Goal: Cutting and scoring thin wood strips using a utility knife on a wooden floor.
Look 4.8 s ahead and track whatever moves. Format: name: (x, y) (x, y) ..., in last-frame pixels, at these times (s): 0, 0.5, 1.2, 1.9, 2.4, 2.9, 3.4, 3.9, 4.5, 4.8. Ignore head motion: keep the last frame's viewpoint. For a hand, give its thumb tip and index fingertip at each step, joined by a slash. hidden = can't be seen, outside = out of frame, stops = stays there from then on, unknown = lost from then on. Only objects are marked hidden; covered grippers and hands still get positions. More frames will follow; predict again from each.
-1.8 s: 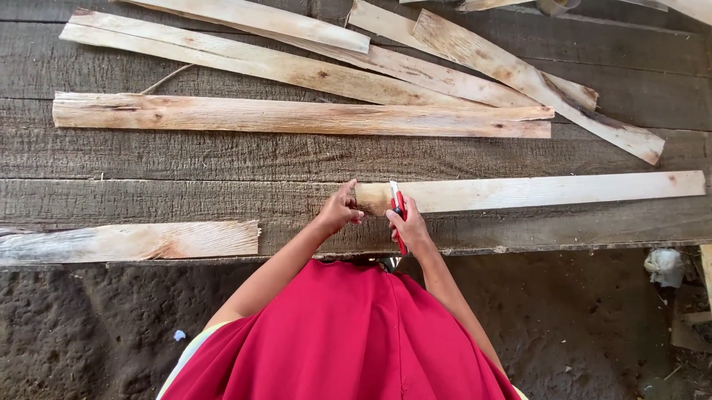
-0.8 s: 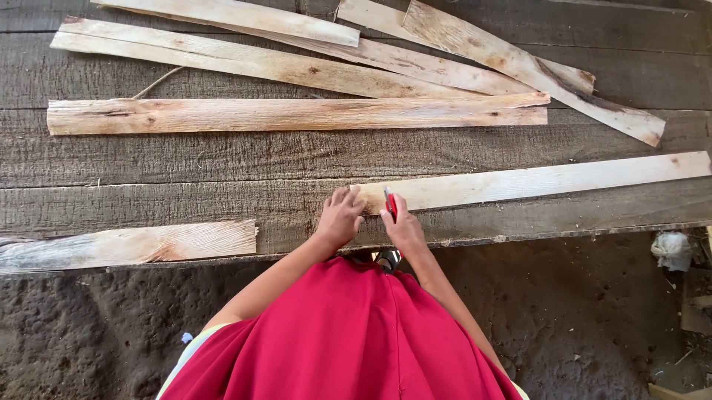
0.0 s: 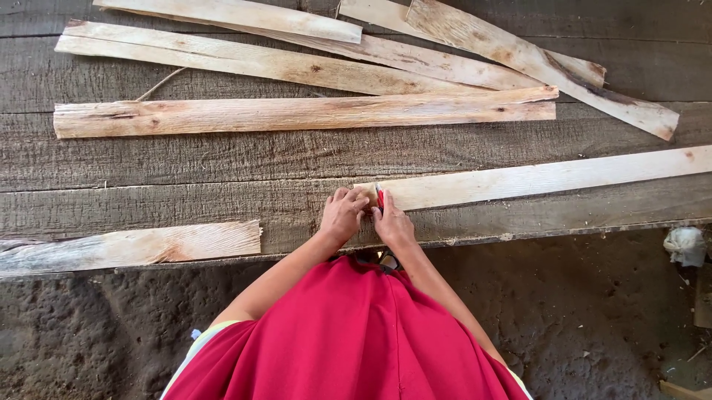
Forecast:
red utility knife: (380, 201) (380, 198) (378, 206) (379, 220) (379, 230) (380, 197) (379, 198) (377, 208) (379, 231) (380, 205)
right hand: (375, 208)/(386, 191) (372, 209)/(385, 193) (371, 215)/(384, 201) (372, 231)/(384, 217) (373, 246)/(385, 229) (375, 206)/(382, 186) (374, 207)/(380, 186) (373, 218)/(379, 198) (376, 245)/(381, 219) (378, 215)/(384, 191)

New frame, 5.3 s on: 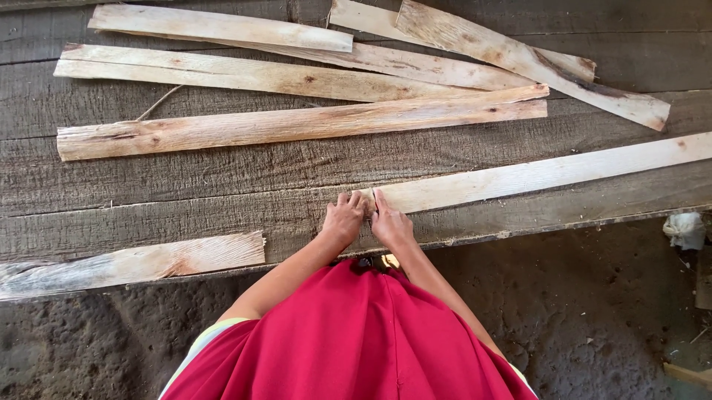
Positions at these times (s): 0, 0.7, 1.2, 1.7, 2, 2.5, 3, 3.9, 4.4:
red utility knife: (376, 206) (380, 233) (383, 222) (377, 205) (377, 210) (380, 235) (377, 205) (379, 231) (382, 206)
right hand: (372, 216)/(376, 194) (377, 247)/(382, 221) (381, 231)/(385, 207) (372, 216)/(377, 194) (375, 218)/(377, 199) (378, 249)/(382, 226) (374, 214)/(378, 192) (378, 242)/(380, 219) (378, 217)/(382, 194)

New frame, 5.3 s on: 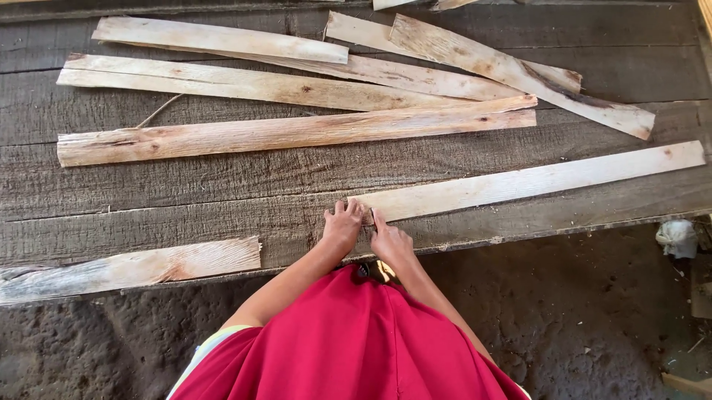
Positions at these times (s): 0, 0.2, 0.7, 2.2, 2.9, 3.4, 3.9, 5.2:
red utility knife: (374, 223) (378, 236) (374, 212) (373, 217) (382, 220) (374, 203) (375, 210) (376, 227)
long pale wood strip: (528, 182) (530, 182) (528, 182) (529, 181) (533, 180) (528, 181) (533, 179) (531, 204)
right hand: (373, 232)/(375, 212) (375, 248)/(378, 227) (374, 221)/(378, 199) (372, 230)/(375, 211) (379, 232)/(382, 211) (367, 215)/(373, 196) (372, 219)/(375, 202) (370, 241)/(377, 225)

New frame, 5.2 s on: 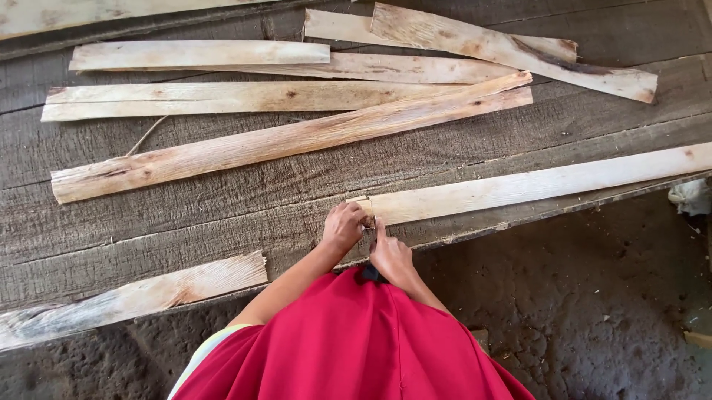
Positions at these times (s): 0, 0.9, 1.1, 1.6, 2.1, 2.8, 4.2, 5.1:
red utility knife: (375, 233) (378, 168) (387, 173) (387, 173) (387, 173) (387, 173) (387, 173) (418, 195)
long pale wood strip: (534, 184) (534, 183) (536, 183) (543, 181) (539, 172) (533, 176) (530, 192) (560, 191)
small square wood offcut: hidden hidden hidden hidden hidden (344, 183) (316, 201) (316, 201)
left hand: (360, 224)/(364, 221) (360, 225)/(362, 206) (360, 224)/(362, 205) (382, 208)/(370, 200) (354, 165)/(357, 179) (363, 185)/(355, 186) (361, 222)/(362, 203) (392, 244)/(388, 213)
right hand: (373, 243)/(379, 224) (386, 183)/(377, 156) (385, 204)/(387, 191) (389, 228)/(387, 193) (380, 209)/(372, 163) (409, 195)/(397, 209) (388, 205)/(386, 195) (403, 202)/(408, 192)

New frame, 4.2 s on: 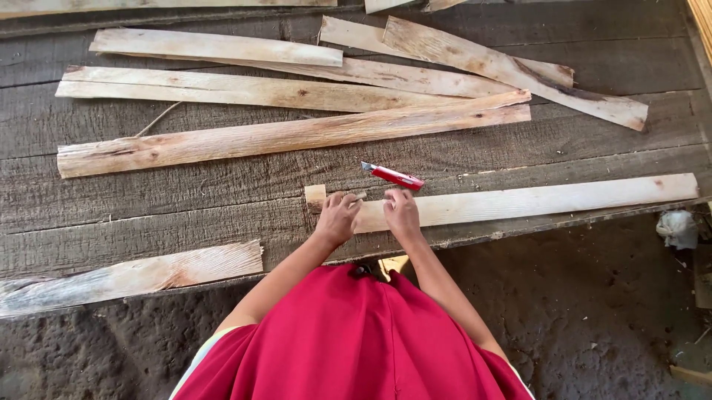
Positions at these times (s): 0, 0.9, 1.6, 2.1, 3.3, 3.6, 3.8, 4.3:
red utility knife: (394, 177) (418, 190) (454, 213) (493, 227) (512, 226) (507, 224) (504, 225) (503, 219)
long pale wood strip: (523, 202) (552, 204) (568, 206) (590, 207) (604, 206) stops
left hand: (358, 222)/(360, 204) (387, 246)/(385, 215) (402, 244)/(400, 216) (411, 227)/(419, 220) (419, 236)/(419, 219) (419, 236)/(419, 219) (420, 234)/(419, 220) (430, 235)/(419, 218)
right hand: (386, 206)/(385, 196) (401, 205)/(406, 196) (430, 225)/(434, 211) (455, 226)/(457, 215) (470, 228)/(469, 212) (467, 226)/(468, 211) (468, 224)/(469, 212) (469, 220)/(462, 205)

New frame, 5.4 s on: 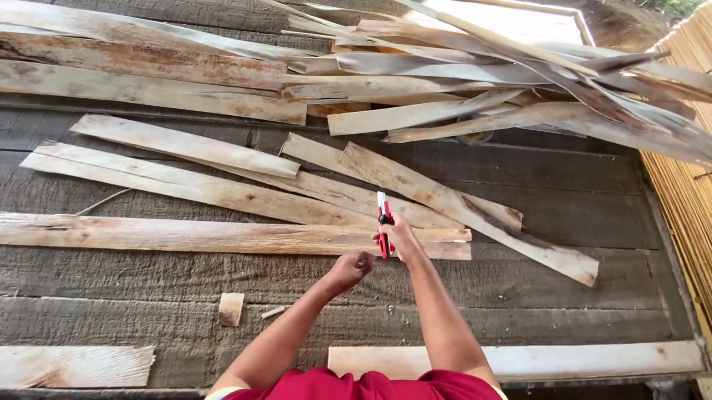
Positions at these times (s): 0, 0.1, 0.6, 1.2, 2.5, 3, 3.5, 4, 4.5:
red utility knife: (384, 226) (394, 207) (419, 162) (422, 113) (399, 191) (369, 237) (376, 237) (342, 202) (340, 182)
long orange-tinted grainy wood strip: (228, 237) (228, 237) (228, 237) (228, 237) (228, 237) (230, 239) (242, 258) (255, 263) (252, 264)
left hand: (374, 263)/(373, 262) (382, 252)/(383, 250) (389, 210)/(390, 210) (394, 165)/(392, 145) (375, 224)/(368, 214) (324, 265)/(323, 228) (320, 277)/(317, 250) (305, 254)/(306, 241) (304, 226)/(300, 219)
right hand: (379, 229)/(380, 219) (390, 207)/(391, 200) (417, 156)/(419, 157) (419, 107)/(422, 104) (390, 198)/(395, 201) (376, 251)/(378, 235) (381, 254)/(379, 245) (342, 216)/(347, 198) (339, 195)/(344, 185)

